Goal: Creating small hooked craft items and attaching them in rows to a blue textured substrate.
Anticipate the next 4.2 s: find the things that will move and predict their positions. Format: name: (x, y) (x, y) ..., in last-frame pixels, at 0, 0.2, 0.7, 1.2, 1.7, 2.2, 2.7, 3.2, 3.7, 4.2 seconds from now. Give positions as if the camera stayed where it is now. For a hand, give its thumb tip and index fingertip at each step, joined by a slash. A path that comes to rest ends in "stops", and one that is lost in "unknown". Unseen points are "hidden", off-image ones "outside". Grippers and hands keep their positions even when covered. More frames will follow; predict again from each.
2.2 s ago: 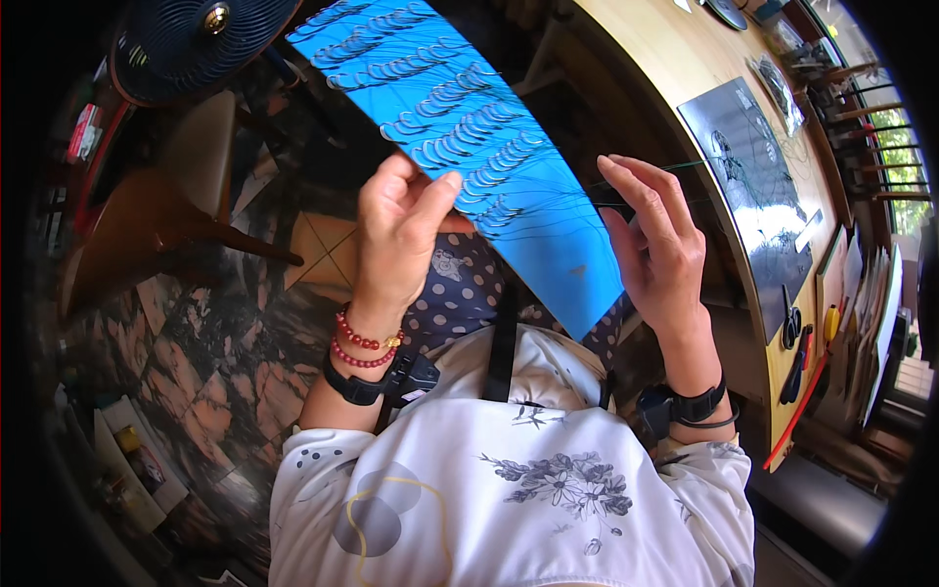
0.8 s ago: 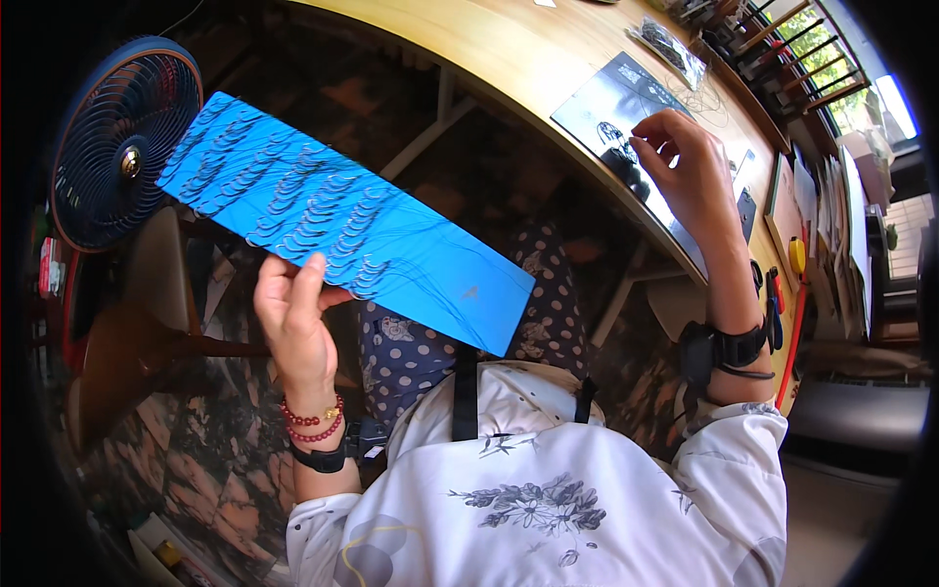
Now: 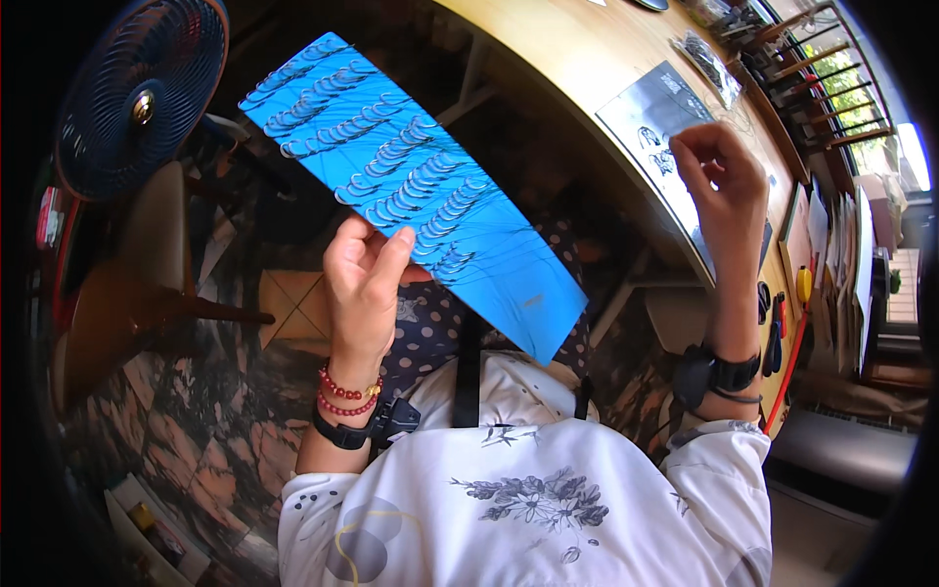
blue board with rows of hooks: (415, 179) (430, 176) (439, 173) (435, 178) (430, 178) (439, 177) (433, 174) (462, 179) (461, 188) (462, 188)
small metal hook with dark line: (671, 142) (563, 236) (510, 255) (502, 256) (497, 256) (497, 257) (497, 255) hidden hidden hidden
small metal hook with dark line: hidden hidden hidden hidden hidden hidden hidden hidden (658, 132) (647, 152)
left hand: (408, 228)/(410, 207) (428, 223)/(431, 207) (452, 233)/(456, 213) (452, 234)/(457, 213) (449, 237)/(453, 218) (456, 238)/(458, 218) (456, 238)/(459, 218) (463, 244)/(464, 223) stops
right hand: (673, 152)/(676, 152) (582, 241)/(586, 238) (529, 260)/(531, 253) (528, 258)/(519, 250) (522, 282)/(511, 252) (527, 266)/(517, 253) (522, 259)/(514, 253) (665, 141)/(675, 137) (659, 128)/(663, 129) (648, 161)/(652, 157)

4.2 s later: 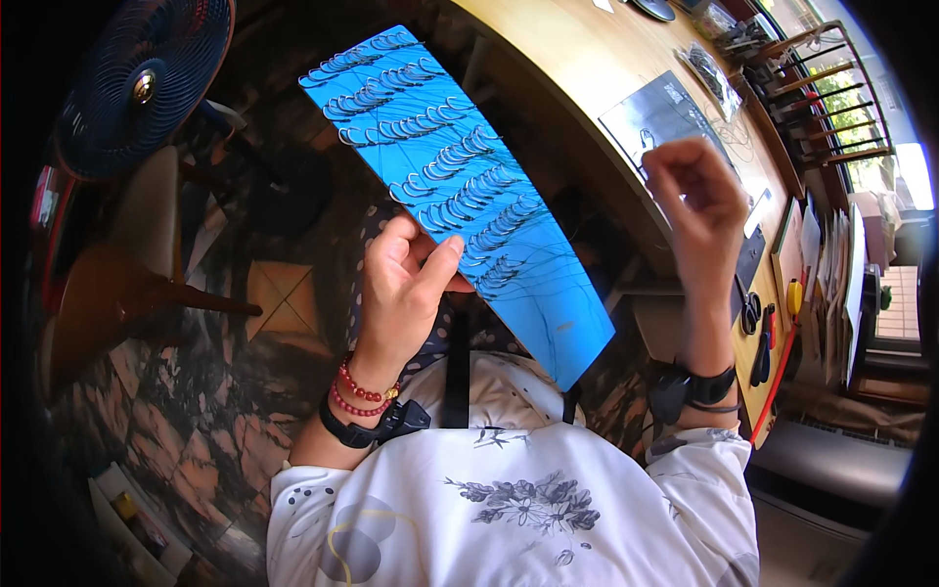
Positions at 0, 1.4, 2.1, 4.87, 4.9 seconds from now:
blue board with rows of hooks: (458, 186) (441, 173) (442, 185) (467, 205) (467, 206)
small metal hook with dark line: (644, 157) (510, 254) (507, 256) hidden hidden
left hand: (457, 240)/(461, 220) (463, 237)/(467, 221) (463, 244)/(467, 229) (470, 251)/(474, 239) (469, 251)/(474, 238)
right hand: (645, 167)/(648, 163) (534, 261)/(523, 250) (530, 265)/(522, 259) (682, 146)/(679, 121) (683, 145)/(681, 121)

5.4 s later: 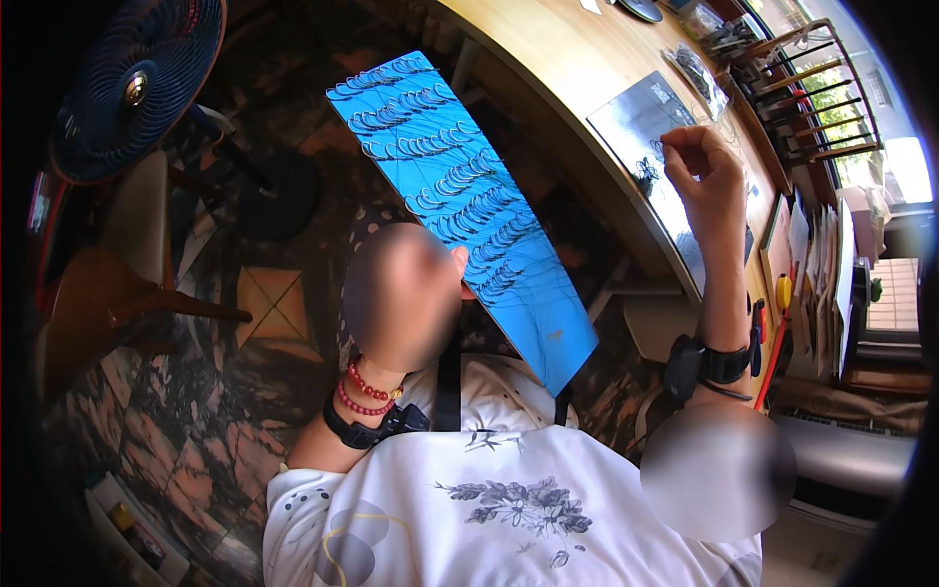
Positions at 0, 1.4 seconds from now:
blue board with rows of hooks: (464, 203) (444, 179)
small metal hook with dark line: (659, 142) (510, 251)
right hand: (668, 153)/(665, 140) (526, 252)/(528, 245)

